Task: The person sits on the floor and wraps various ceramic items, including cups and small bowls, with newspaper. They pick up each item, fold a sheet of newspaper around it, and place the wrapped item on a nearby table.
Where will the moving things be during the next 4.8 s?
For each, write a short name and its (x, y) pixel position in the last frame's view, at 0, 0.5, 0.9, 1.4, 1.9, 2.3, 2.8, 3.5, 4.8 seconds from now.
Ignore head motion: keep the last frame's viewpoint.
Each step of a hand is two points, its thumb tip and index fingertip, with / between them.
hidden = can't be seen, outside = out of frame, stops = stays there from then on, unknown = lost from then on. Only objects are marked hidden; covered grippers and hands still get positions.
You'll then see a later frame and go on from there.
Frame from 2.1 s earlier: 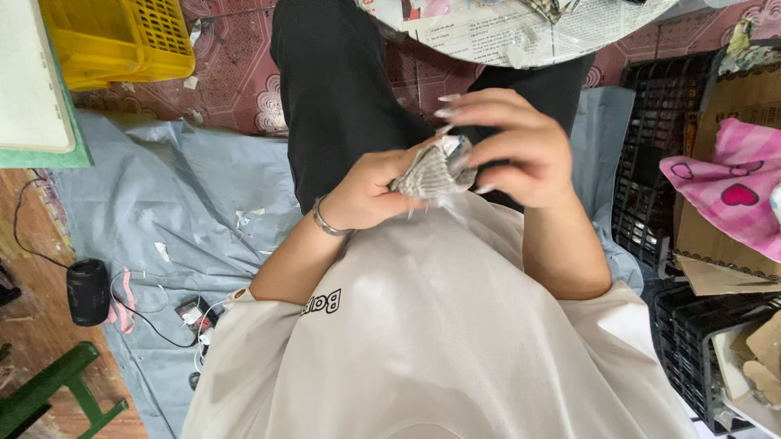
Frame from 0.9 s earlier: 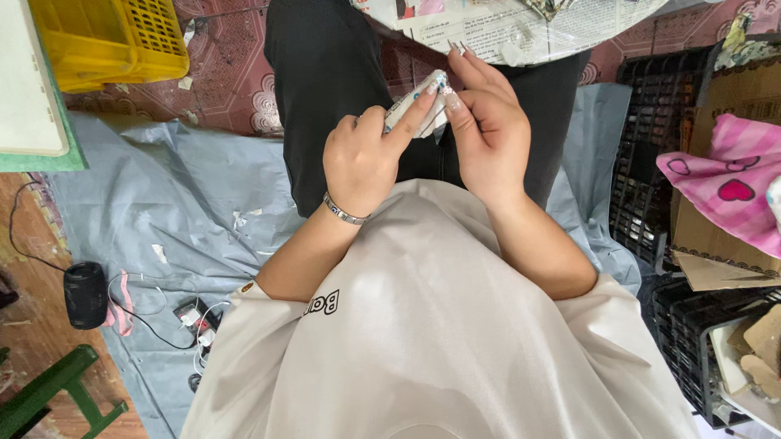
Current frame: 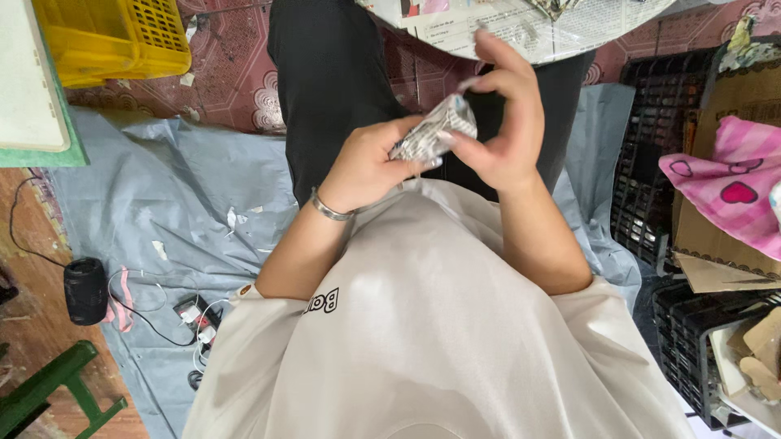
small newspaper-wrapped bundle: (436, 132) (434, 144) (442, 125) (439, 149) (420, 131) (435, 121) (417, 130) (419, 67) hidden
left hand: (432, 163)/(432, 119) (428, 163)/(432, 134) (427, 145)/(436, 98) (420, 160)/(438, 160) (376, 98)/(402, 113) (399, 105)/(405, 109) (391, 115)/(407, 121) (391, 52)/(397, 76) outside
right hand: (445, 127)/(477, 87) (438, 131)/(448, 120) (455, 89)/(459, 92) (444, 162)/(438, 116) (457, 87)/(453, 106) (485, 81)/(451, 82) (442, 118)/(425, 83) (449, 41)/(445, 36) unknown

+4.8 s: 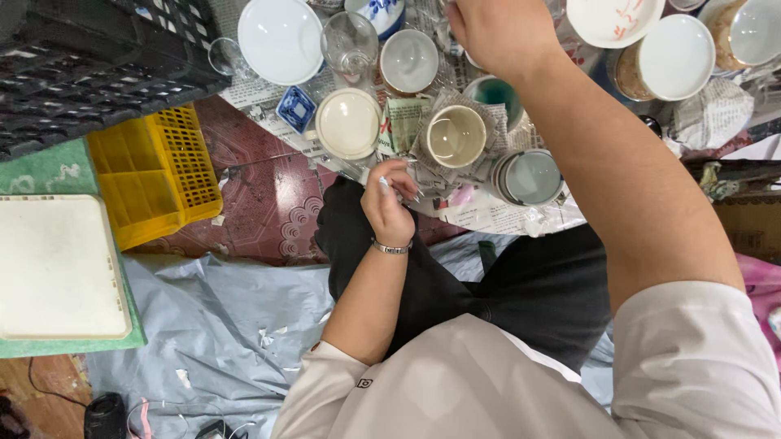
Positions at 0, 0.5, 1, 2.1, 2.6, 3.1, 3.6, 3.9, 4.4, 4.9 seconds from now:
newspaper sheet with blue print: (449, 159) (449, 159) (439, 165) (406, 113) (366, 150) (428, 320) (483, 286) (496, 337) (504, 329) (452, 332)
cream ceramic cup: (455, 135) (455, 135) (455, 135) (488, 130) (450, 167) stops
left hand: (382, 180)/(401, 162) (386, 172)/(402, 160) (396, 162)/(399, 155) (389, 148)/(382, 156) (331, 191)/(342, 199) (397, 347)/(391, 332) (433, 356)/(434, 339) (496, 378)/(490, 374) (475, 379)/(476, 361) (476, 411)/(482, 372)

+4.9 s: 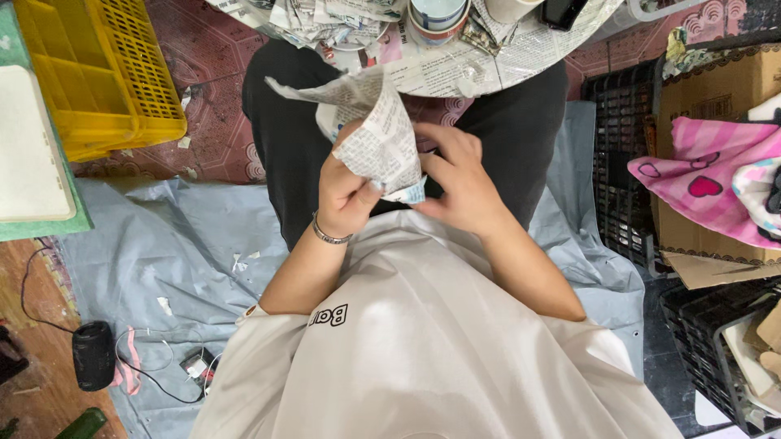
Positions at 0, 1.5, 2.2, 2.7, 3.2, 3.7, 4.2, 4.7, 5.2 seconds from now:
newspaper sheet with blue print: (372, 132) (357, 175) (309, 124) (319, 107) (320, 126) (323, 117) (315, 119) (323, 116) (308, 107)
white ceramic bowl: hidden hidden hidden hidden hidden hidden outside (276, 38) (345, 130)
left hand: (386, 183)/(396, 154) (329, 122)/(361, 100) (252, 126)/(225, 110) (355, 181)/(345, 125) (353, 160)/(346, 120) (358, 152)/(354, 117) (362, 147)/(354, 118) (361, 155)/(360, 120) (346, 196)/(331, 148)
right hand: (413, 204)/(413, 164) (411, 156)/(398, 109) (371, 106)/(354, 90) (368, 74)/(350, 28) (379, 48)/(364, 25) outside outside outside (365, 153)/(336, 141)

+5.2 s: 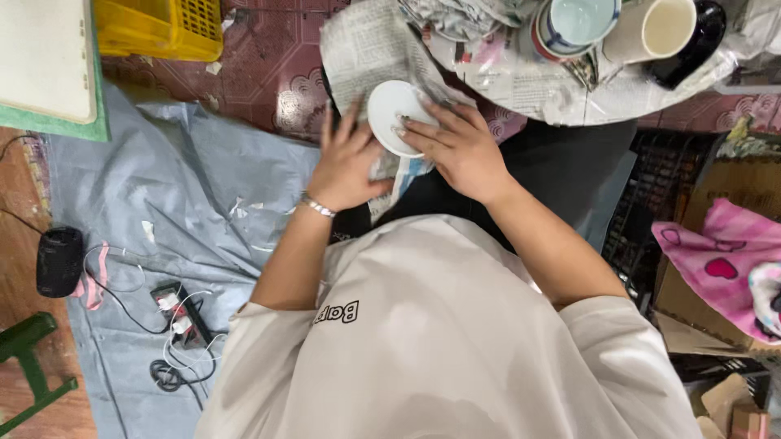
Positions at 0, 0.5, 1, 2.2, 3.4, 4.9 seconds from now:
newspaper sheet with blue print: (381, 85) (401, 91) (389, 102) (380, 115) (387, 125) (376, 125)
white ceramic bowl: (403, 117) (406, 125) (390, 115) (398, 132) (397, 132) (386, 143)
left hand: (389, 188)/(391, 135) (410, 167)/(397, 102) (388, 141)/(372, 99) (394, 146)/(383, 110) (387, 137)/(384, 103) (389, 136)/(377, 112)
right hand: (429, 153)/(406, 133) (420, 174)/(414, 134) (430, 189)/(428, 169) (432, 199)/(426, 184) (432, 151)/(474, 112) (424, 155)/(421, 121)

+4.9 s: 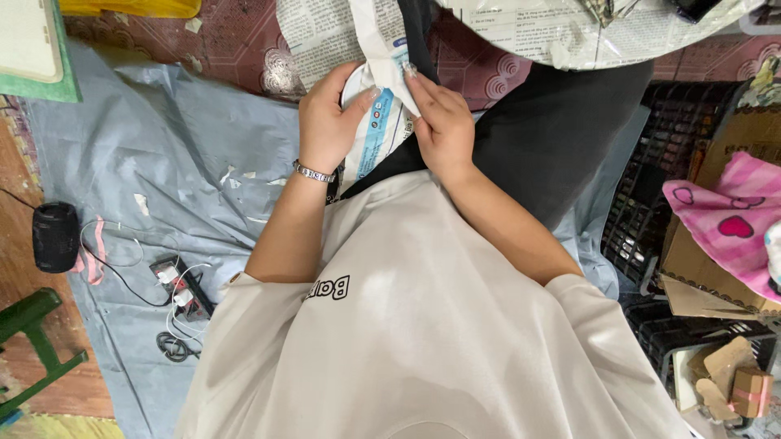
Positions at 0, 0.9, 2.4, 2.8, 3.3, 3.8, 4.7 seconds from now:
newspaper sheet with blue print: (360, 79) (352, 80) (368, 69) (365, 72) (380, 72) (390, 72) (362, 78)
white ceramic bowl: (372, 100) (369, 112) (369, 88) (367, 83) (373, 77) (378, 77) hidden
left hand: (375, 92)/(361, 65) (370, 107)/(359, 78) (405, 152)/(392, 98) (406, 148)/(401, 102) (394, 139)/(402, 108) (393, 140)/(401, 112) (378, 141)/(366, 118)
right hand: (415, 112)/(409, 73) (403, 107)/(409, 117) (398, 107)/(406, 133) (442, 46)/(429, 74) (442, 36)/(431, 36) (425, 63)/(422, 60) (395, 145)/(384, 105)

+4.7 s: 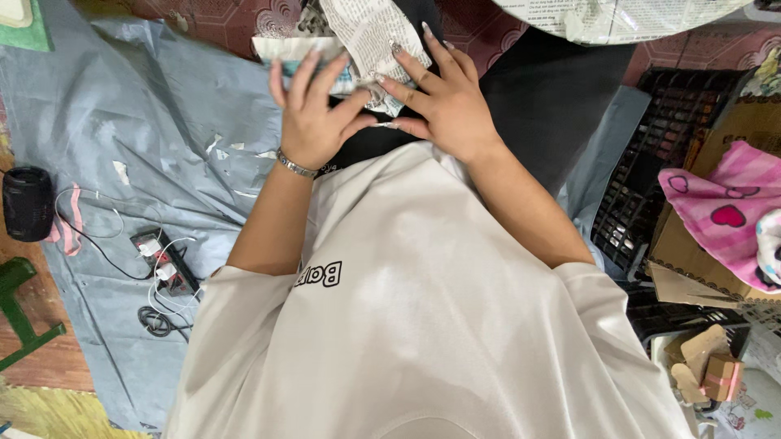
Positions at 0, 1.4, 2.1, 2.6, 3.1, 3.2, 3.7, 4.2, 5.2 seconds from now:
newspaper sheet with blue print: (360, 51) (382, 56) (367, 55) (344, 52) (360, 60) (356, 61) (355, 60) (367, 63) (353, 57)
left hand: (375, 122)/(363, 96) (374, 99)/(365, 50) (352, 370)/(370, 406) outside/(563, 418) unknown
right hand: (393, 127)/(382, 82) (401, 117)/(392, 94) (406, 117)/(383, 89) (394, 112)/(368, 85) (399, 118)/(374, 88) (399, 117)/(375, 88) (398, 114)/(375, 88) (398, 113)/(377, 89) (397, 112)/(377, 59)

